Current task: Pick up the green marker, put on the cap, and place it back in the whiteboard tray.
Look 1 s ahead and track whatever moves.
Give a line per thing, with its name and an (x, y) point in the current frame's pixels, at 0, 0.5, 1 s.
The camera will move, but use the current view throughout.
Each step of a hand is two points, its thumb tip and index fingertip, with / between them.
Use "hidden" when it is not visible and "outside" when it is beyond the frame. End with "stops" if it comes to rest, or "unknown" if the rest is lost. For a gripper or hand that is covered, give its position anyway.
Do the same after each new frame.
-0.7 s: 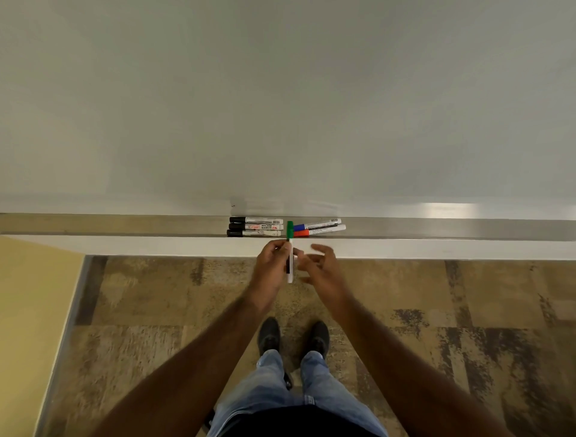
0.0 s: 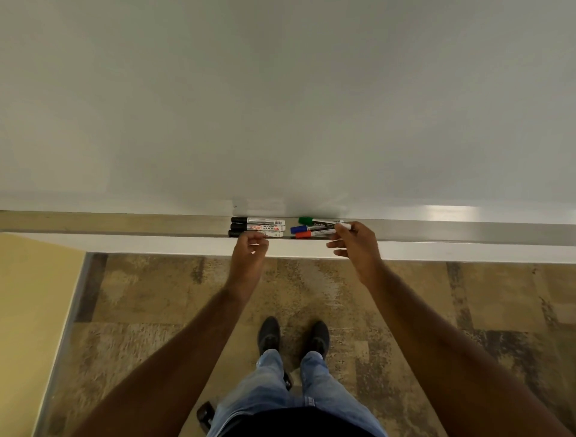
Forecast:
left hand: (265, 241)/(262, 234) (236, 231)/(230, 225) (239, 229)/(244, 228)
right hand: (338, 226)/(336, 228) (349, 227)/(353, 224) (342, 233)/(337, 231)

